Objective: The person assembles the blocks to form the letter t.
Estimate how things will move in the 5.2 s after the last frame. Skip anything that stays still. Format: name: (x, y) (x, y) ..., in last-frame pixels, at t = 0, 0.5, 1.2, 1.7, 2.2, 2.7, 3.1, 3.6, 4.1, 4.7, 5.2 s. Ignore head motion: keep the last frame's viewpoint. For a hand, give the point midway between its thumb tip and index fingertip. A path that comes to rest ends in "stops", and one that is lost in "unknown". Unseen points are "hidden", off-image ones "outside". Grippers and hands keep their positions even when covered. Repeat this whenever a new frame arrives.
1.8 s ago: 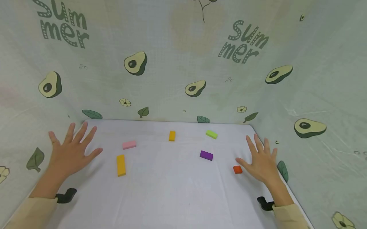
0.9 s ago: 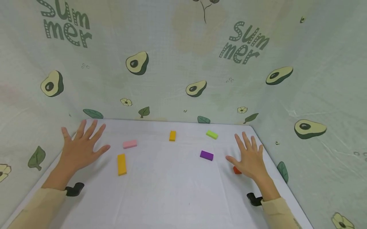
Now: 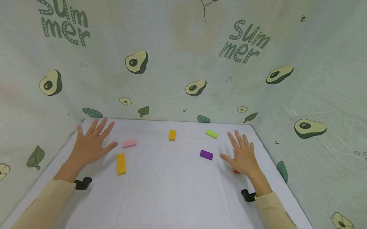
left hand: (112, 134) (115, 135) (119, 136) (122, 136) (126, 139) (130, 142) stops

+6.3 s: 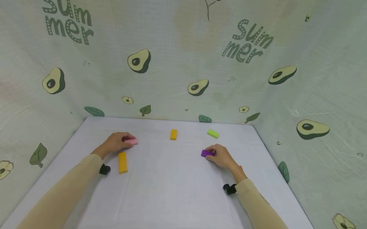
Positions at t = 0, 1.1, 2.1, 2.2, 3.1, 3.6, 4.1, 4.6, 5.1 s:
pink block: hidden (132, 142) (145, 144) (147, 144) (164, 149) (171, 151) stops

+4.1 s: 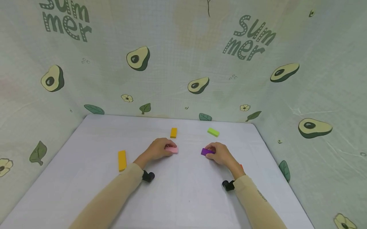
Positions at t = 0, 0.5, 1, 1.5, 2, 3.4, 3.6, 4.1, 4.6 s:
purple block: (208, 152) (208, 152) (208, 152) (208, 152) (208, 152) (194, 151) (192, 151) (188, 151) (185, 150)
right hand: (207, 154) (207, 153) (207, 154) (207, 154) (207, 153) (192, 152) (190, 152) (186, 152) (183, 152)

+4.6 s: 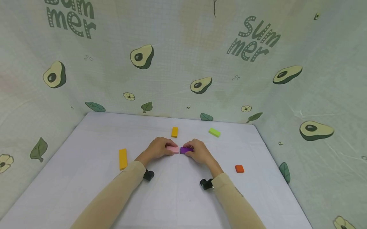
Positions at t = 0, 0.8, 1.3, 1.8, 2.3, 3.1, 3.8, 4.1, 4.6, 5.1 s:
left hand: (176, 152) (176, 152) (176, 152) (176, 151) (176, 152) (176, 151) (175, 137) stops

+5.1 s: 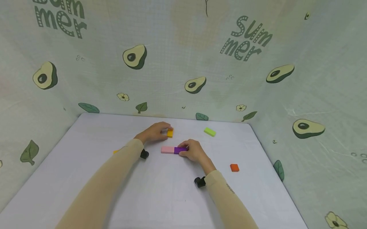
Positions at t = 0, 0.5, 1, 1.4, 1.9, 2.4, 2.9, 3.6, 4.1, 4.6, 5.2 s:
short yellow block: (170, 132) (170, 133) (170, 134) (172, 137) (173, 139) stops
left hand: (170, 135) (170, 134) (171, 136) (172, 139) (173, 141) (175, 142) (175, 143) (175, 140) (175, 136) (175, 138) (175, 139)

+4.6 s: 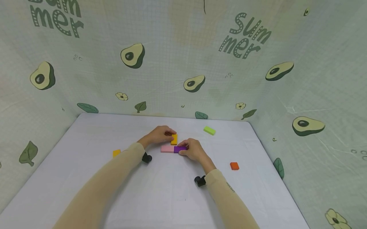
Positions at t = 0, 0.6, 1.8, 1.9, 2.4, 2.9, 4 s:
left hand: (175, 137) (175, 138) (175, 140) (175, 140) (175, 140) (175, 140) (168, 133)

